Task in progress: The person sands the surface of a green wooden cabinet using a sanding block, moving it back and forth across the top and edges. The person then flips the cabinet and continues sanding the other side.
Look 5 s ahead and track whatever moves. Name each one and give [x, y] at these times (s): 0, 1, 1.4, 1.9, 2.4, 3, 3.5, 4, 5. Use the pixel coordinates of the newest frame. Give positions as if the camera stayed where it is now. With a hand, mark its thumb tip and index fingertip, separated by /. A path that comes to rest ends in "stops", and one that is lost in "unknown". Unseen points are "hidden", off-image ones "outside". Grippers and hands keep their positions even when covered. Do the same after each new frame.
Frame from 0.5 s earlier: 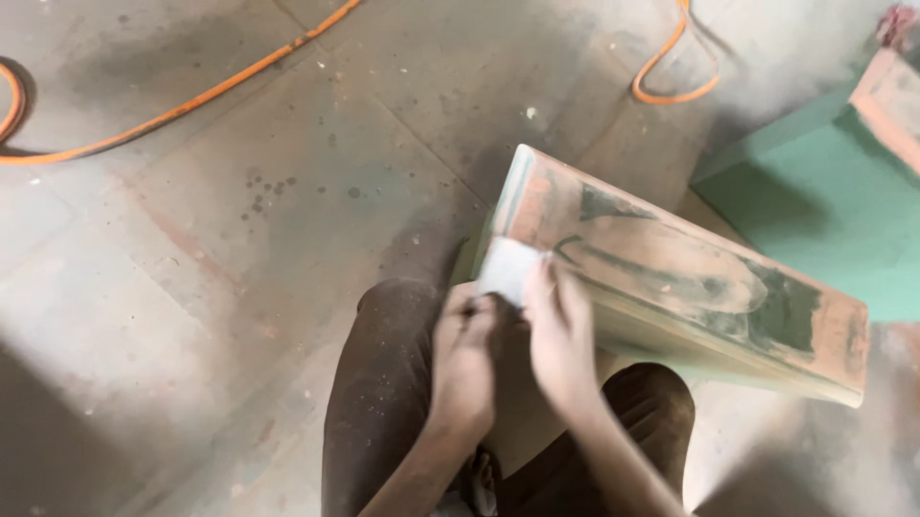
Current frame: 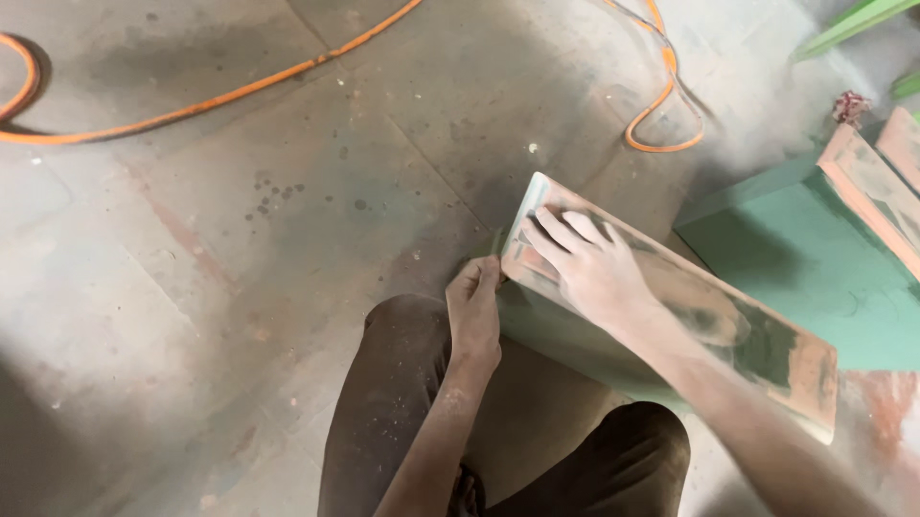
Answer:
green wooden cabinet with sanded pink patches: [661, 313] [638, 291] [635, 288] [636, 287] [630, 282] [636, 286] [637, 290] [639, 294] [657, 303]
small grey sanding block: [552, 225] [498, 231] hidden hidden hidden hidden [498, 219] [533, 174] hidden
left hand: [492, 258]/[512, 261] [511, 271]/[509, 255] [512, 275]/[510, 255] [514, 279]/[515, 259] [513, 277]/[516, 260] [515, 271]/[515, 258] [515, 273]/[516, 261] [511, 266]/[520, 280] [539, 266]/[458, 240]
right hand: [540, 258]/[530, 224] [540, 250]/[505, 219] [523, 259]/[503, 214] [527, 259]/[517, 216] [540, 228]/[510, 201] [530, 240]/[519, 224] [527, 241]/[499, 219] [565, 215]/[524, 193] [551, 221]/[534, 216]

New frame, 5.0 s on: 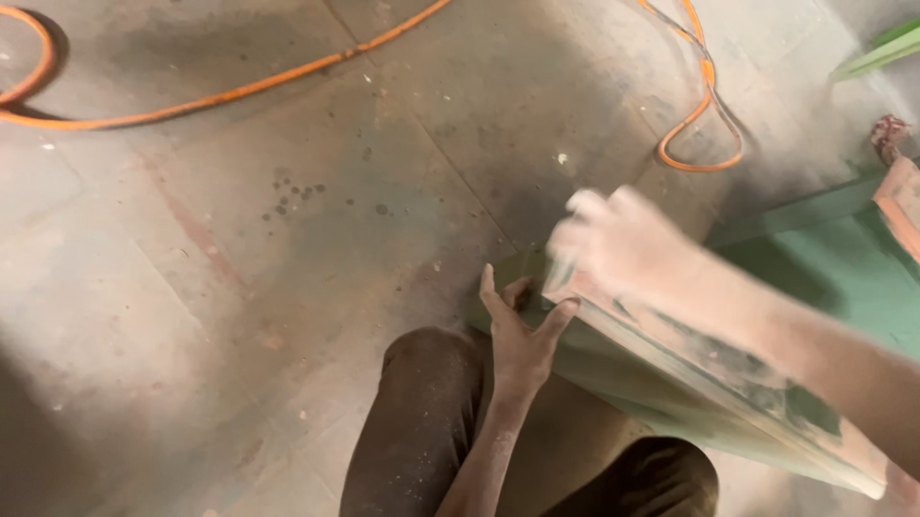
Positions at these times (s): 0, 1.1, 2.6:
green wooden cabinet with sanded pink patches: [697, 352] [739, 364] [757, 406]
left hand: [573, 304]/[485, 267] [563, 267]/[550, 267] [539, 276]/[539, 305]
right hand: [588, 256]/[569, 250] [635, 292]/[642, 265] [556, 307]/[564, 286]

